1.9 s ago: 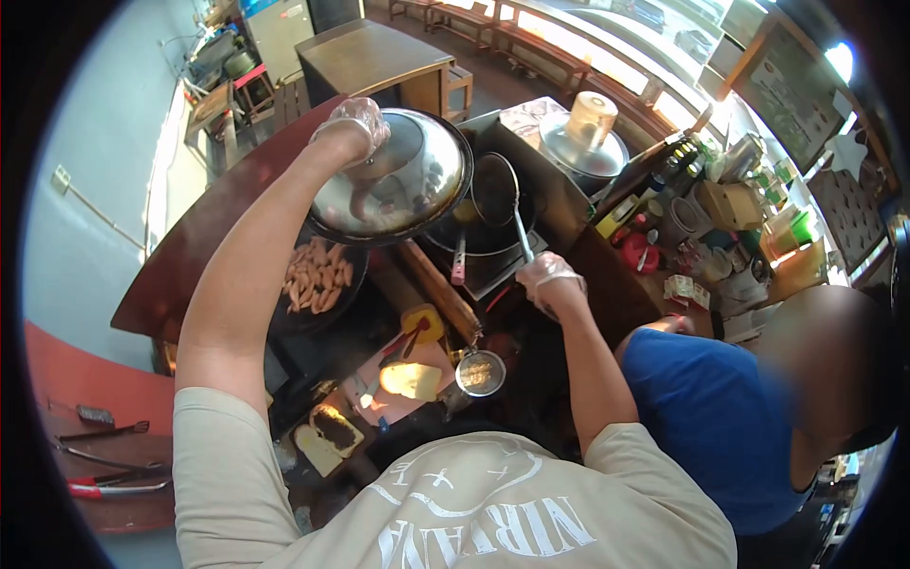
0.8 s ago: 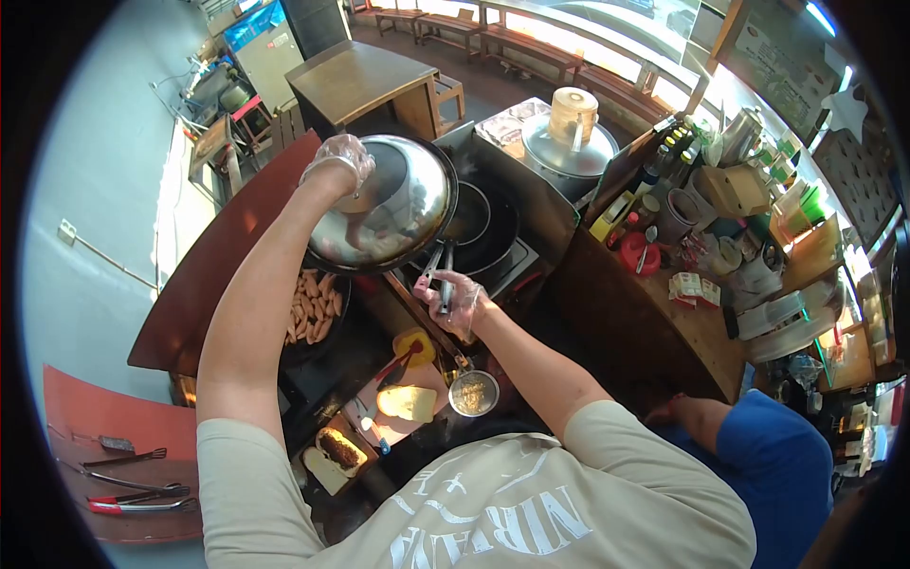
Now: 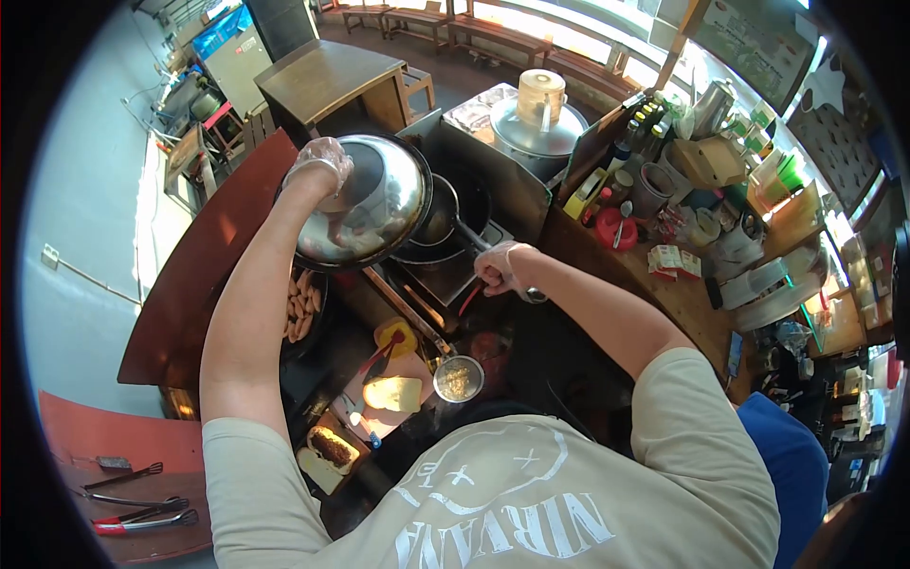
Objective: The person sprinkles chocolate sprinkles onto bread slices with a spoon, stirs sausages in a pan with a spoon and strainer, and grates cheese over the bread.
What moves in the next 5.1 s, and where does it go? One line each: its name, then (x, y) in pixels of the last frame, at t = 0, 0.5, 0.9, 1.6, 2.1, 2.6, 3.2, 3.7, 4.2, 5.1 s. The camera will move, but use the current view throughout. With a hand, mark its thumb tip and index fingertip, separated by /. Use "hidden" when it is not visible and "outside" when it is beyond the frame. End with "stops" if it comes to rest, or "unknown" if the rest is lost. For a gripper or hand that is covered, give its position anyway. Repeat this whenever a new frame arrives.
domed steel wok lid: (361, 201) (362, 200) (400, 223) (434, 206) (423, 210) stops
long-handled mesh strainer: (434, 209) (444, 164) (474, 134) (442, 83) (234, 269) (221, 311) (251, 304) (268, 289) (258, 294) (253, 301)
metal spoon with pink handle: (462, 239) (487, 212) (497, 198) (483, 155) (278, 317) (273, 344) (254, 345) (252, 349) (221, 332) (255, 347)
left hand: (348, 161)/(337, 158) (370, 161)/(356, 158) (394, 177)/(387, 179) (419, 192)/(408, 184) (291, 335)/(315, 352) (276, 372)/(276, 376) (241, 398)/(241, 397) (232, 396)/(234, 390) (210, 380)/(211, 380) (227, 392)/(232, 395)
right hand: (477, 284)/(485, 275) (520, 254)/(526, 253) (527, 218)/(540, 220) (543, 184)/(545, 189) (310, 351)/(316, 359) (283, 373)/(290, 382) (331, 377)/(336, 373) (341, 353)/(345, 355) (345, 372)/(345, 360) (321, 365)/(327, 370)

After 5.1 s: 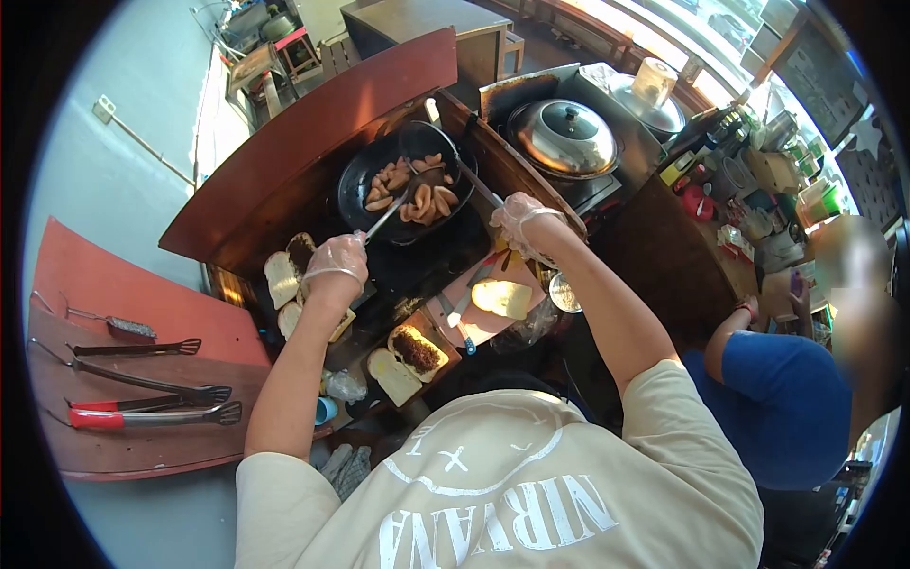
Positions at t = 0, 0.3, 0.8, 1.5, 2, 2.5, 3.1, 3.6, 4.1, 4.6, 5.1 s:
long-handled mesh strainer: (428, 149) (429, 149) (429, 150) (424, 158) (422, 150) (424, 155) (418, 162) (407, 166) (417, 174) stops
metal spoon with pink handle: (394, 206) (393, 214) (349, 180) (384, 200) (356, 196) (353, 212) (389, 210) (377, 223) (375, 235) stops
blue plastic container: (287, 491) (287, 491) (287, 491) (287, 491) (287, 491) (287, 491) (287, 491) (287, 491) (287, 491) (289, 491) (328, 495)
left hand: (359, 240)/(357, 249) (358, 251)/(356, 257) (329, 226)/(329, 227) (353, 236)/(351, 240) (326, 225)/(325, 235) (330, 253)/(329, 254) (365, 262)/(365, 251) (371, 247)/(367, 256) (341, 415)/(326, 425) (309, 486)/(272, 472) (358, 498)/(320, 506)
right hand: (488, 228)/(490, 237) (491, 217)/(495, 228) (502, 217)/(508, 224) (490, 224)/(493, 232) (496, 225)/(506, 229) (512, 226)/(516, 219) (521, 209)/(523, 214) (539, 177)/(538, 166) (543, 177)/(548, 150) (506, 303)/(505, 284) (494, 314)/(492, 281)

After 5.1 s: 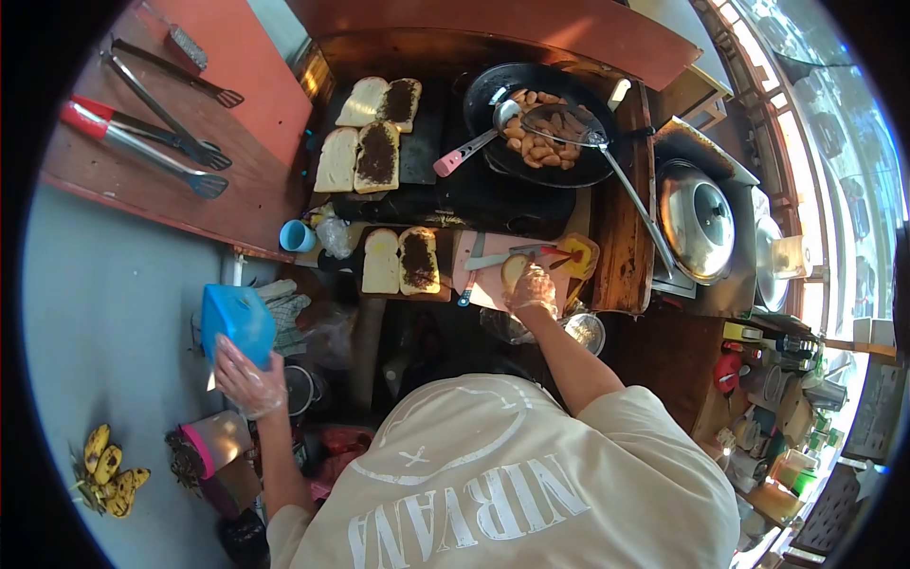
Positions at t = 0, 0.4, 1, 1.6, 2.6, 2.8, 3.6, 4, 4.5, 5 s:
blue plastic container: (237, 326) (297, 345) (297, 335) (293, 329) (524, 282) (516, 283) (515, 291) (515, 283) (519, 275) (531, 265)
plain bread slice: (518, 275) (471, 225) (406, 248) (352, 248) (367, 262) stops
pale cheese block: hidden hidden hidden hidden hidden hidden (531, 292) (531, 292) (517, 277) (497, 256)
left hand: (261, 349)/(220, 335) (313, 379)/(284, 357) (310, 372)/(290, 350) (305, 366)/(287, 344) (537, 320)/(530, 267) (543, 317)/(529, 269) (479, 257)/(492, 276) (525, 270)/(519, 261) (542, 275)/(534, 275) (539, 265)/(533, 260)
right hand: (510, 295)/(534, 267) (463, 250)/(494, 204) (409, 272)/(427, 223) (354, 270)/(364, 226) (550, 297)/(530, 291) (555, 294)/(525, 291) (520, 322)/(518, 311) (522, 318)/(525, 308) (530, 328)/(524, 316) (532, 292)/(527, 284)

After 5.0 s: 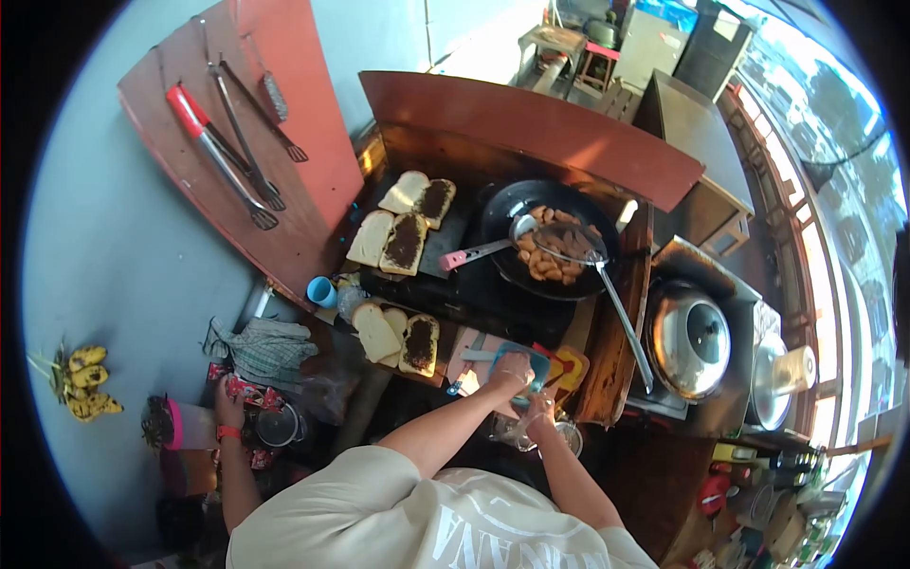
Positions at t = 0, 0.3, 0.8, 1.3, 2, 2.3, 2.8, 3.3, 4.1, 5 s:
small metal grater: (273, 97) (273, 97) (274, 88) (303, 51) (387, 341) (412, 226) (427, 200) (431, 190) (432, 199) (434, 199)
pale cheese block: (480, 348) (466, 329) hidden hidden (361, 286) (410, 203) (420, 179) (425, 184) (426, 170) (427, 176)
left hand: (527, 369)/(523, 364) (444, 295)/(465, 310) (290, 86)/(288, 89) (295, 51)/(298, 46) (382, 292)/(380, 289) (427, 214)/(420, 203) (425, 188)/(431, 179) (424, 191)/(434, 178) (431, 173)/(436, 162) (434, 177)/(441, 167)
right hand: (519, 395)/(517, 388) (533, 394)/(528, 393) (540, 405)/(543, 397) (556, 418)/(559, 412) (426, 361)/(430, 368) (400, 229)/(397, 238) (414, 205)/(415, 208) (413, 196)/(415, 198) (412, 219)/(413, 225) (416, 214)/(415, 218)

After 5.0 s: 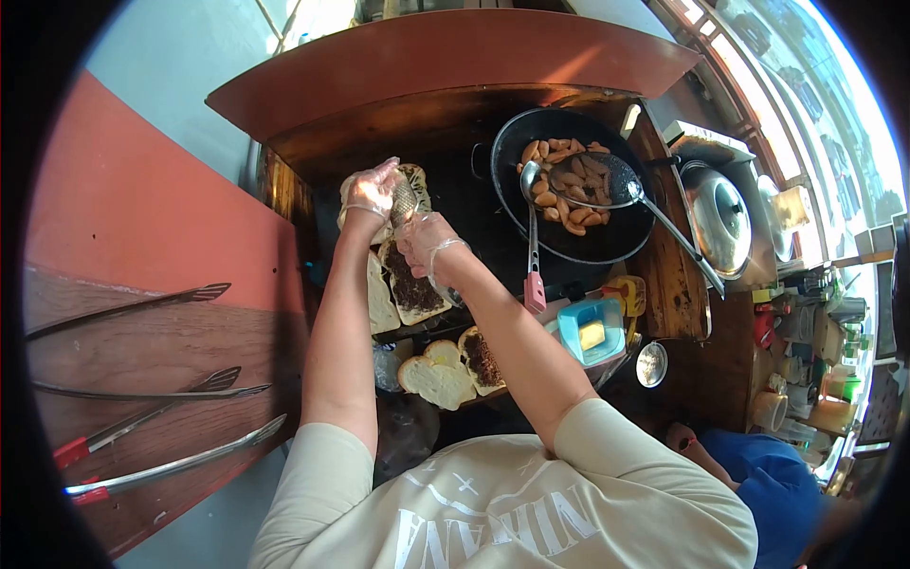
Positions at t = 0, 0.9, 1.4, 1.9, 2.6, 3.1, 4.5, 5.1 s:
small metal grater: (404, 199) (407, 268) (410, 277) (402, 286) (407, 276) (400, 266) (397, 195) (460, 350)
pale cheese block: (390, 181) (394, 269) (398, 286) (401, 302) hidden hidden hidden (477, 385)
left hand: (397, 176)/(398, 157) (404, 279)/(397, 253) (399, 269)/(394, 245) (409, 312)/(393, 286) (389, 254)/(386, 255) (394, 262)/(389, 264) (376, 169)/(370, 173) (480, 393)/(475, 379)
right hand: (400, 235)/(404, 242) (403, 323)/(407, 338) (420, 302)/(413, 327) (421, 337)/(422, 328) (419, 325)/(420, 310) (419, 323)/(420, 313) (399, 227)/(399, 231) (478, 388)/(480, 391)

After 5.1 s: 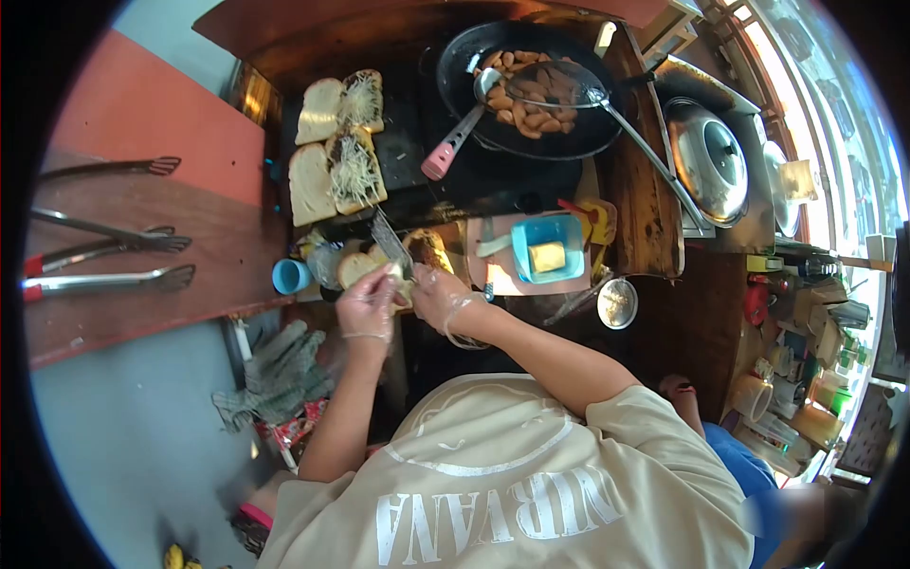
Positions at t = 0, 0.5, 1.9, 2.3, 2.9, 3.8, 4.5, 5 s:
small metal grater: (390, 242) (434, 261) (425, 258) hidden hidden hidden (435, 266) (422, 265)
yellow cheese block: (547, 256) (547, 256) (547, 256) (547, 256) (555, 252) (570, 244) (421, 288) hidden
left hand: (393, 281)/(392, 266) (432, 265)/(428, 261) (419, 252)/(416, 251) (540, 243)/(542, 224) (566, 259)/(566, 243) (569, 255)/(555, 237) (434, 310)/(416, 274) (440, 283)/(418, 273)
right hand: (404, 285)/(408, 290) (447, 294)/(448, 291) (425, 293)/(427, 294) (432, 311)/(421, 299) (461, 279)/(466, 292) (455, 285)/(454, 291) (453, 322)/(454, 311) (449, 313)/(446, 286)

